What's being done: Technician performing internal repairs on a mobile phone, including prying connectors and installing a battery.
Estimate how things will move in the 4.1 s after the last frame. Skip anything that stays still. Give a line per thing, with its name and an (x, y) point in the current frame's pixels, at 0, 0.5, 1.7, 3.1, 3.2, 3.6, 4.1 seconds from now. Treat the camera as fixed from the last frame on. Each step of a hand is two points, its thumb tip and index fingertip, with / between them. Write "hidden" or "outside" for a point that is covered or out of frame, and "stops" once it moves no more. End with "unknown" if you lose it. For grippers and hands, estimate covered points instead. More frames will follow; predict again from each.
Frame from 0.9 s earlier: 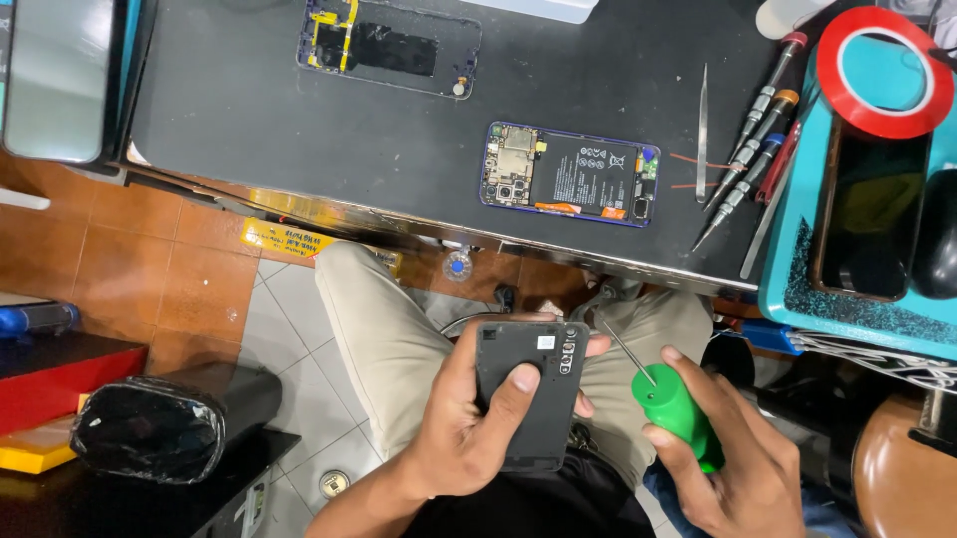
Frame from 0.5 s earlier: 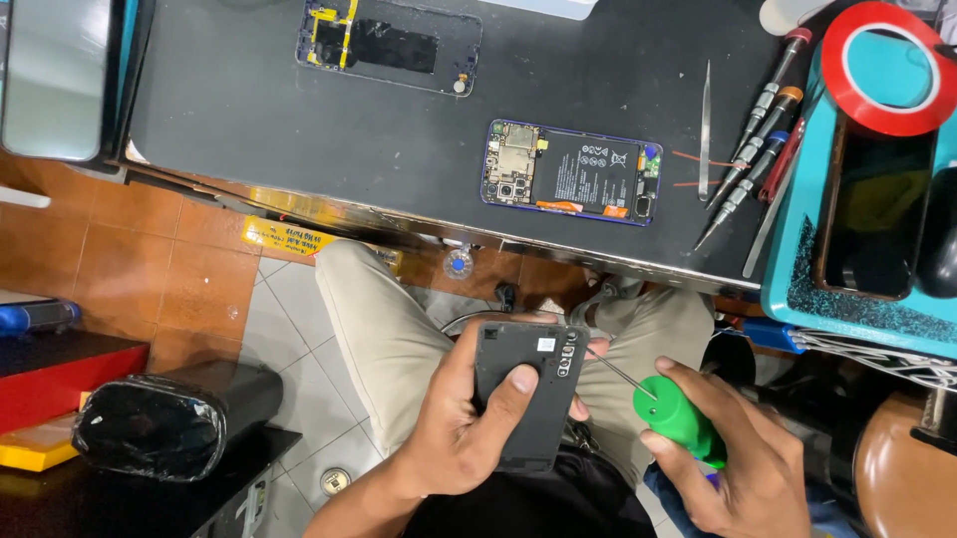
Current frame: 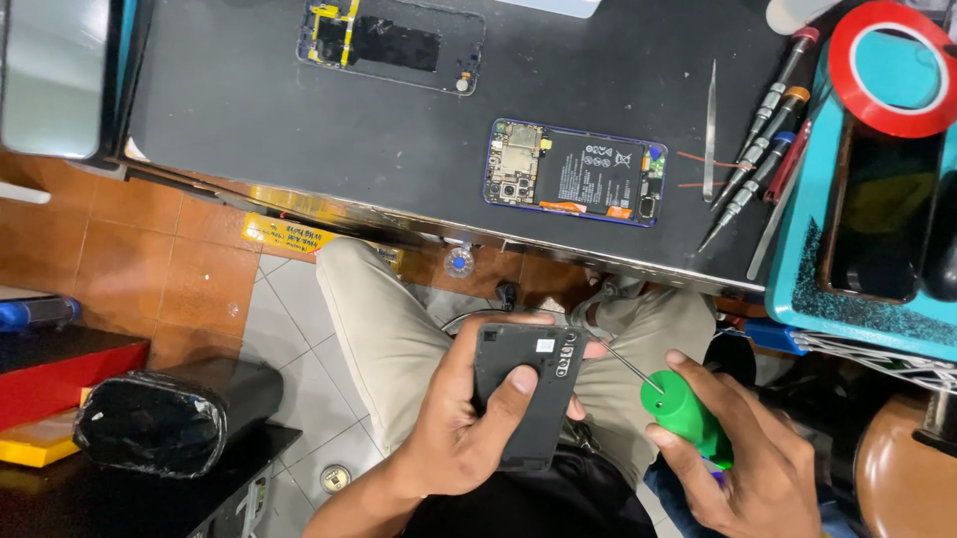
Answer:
black phone back cover: (528, 396) (510, 379) (608, 321) (537, 364) (528, 380) (502, 399) (518, 364)
green rotary glue remover tool: (682, 414) (659, 414) (743, 345) (674, 398) (667, 398) (659, 394) (646, 397)
left hand: (529, 375)/(550, 334) (468, 351)/(525, 313) (566, 424)/(589, 357) (489, 337)/(530, 313) (490, 332)/(535, 277) (469, 350)/(500, 336) (465, 347)/(528, 320)
right hand: (660, 422)/(676, 357) (632, 433)/(652, 351) (680, 329)/(721, 305) (646, 418)/(675, 350) (642, 420)/(667, 348) (632, 413)/(656, 336) (639, 429)/(641, 350)

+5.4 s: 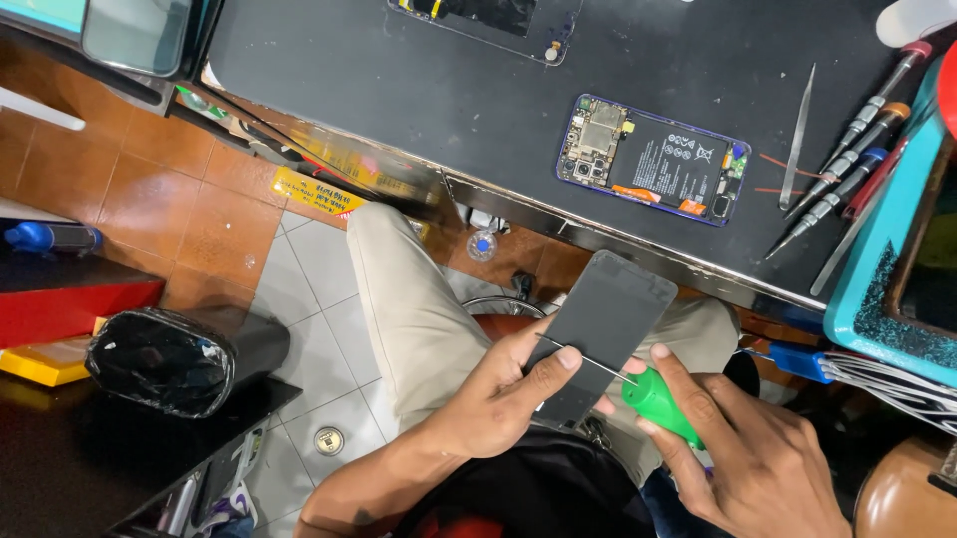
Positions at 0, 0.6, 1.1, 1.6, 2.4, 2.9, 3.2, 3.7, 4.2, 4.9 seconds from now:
green rotary glue remover tool: (662, 405) (665, 401) (664, 399) (663, 399) (667, 399) (668, 396) (673, 392) (678, 384) (685, 381) (686, 374)
left hand: (577, 357)/(618, 331) (585, 350)/(612, 350) (585, 344)/(615, 347) (582, 351)/(612, 347) (584, 349)/(612, 342) (579, 352)/(611, 342) (578, 349)/(610, 354) (580, 347)/(611, 344) stops
right hand: (657, 425)/(663, 346) (656, 419)/(665, 342) (656, 417)/(666, 341) (650, 418)/(661, 338) (652, 422)/(662, 340) (653, 419)/(665, 334) (657, 418)/(667, 331) (663, 413)/(670, 324) (668, 407)/(676, 318) (667, 396)/(677, 311)

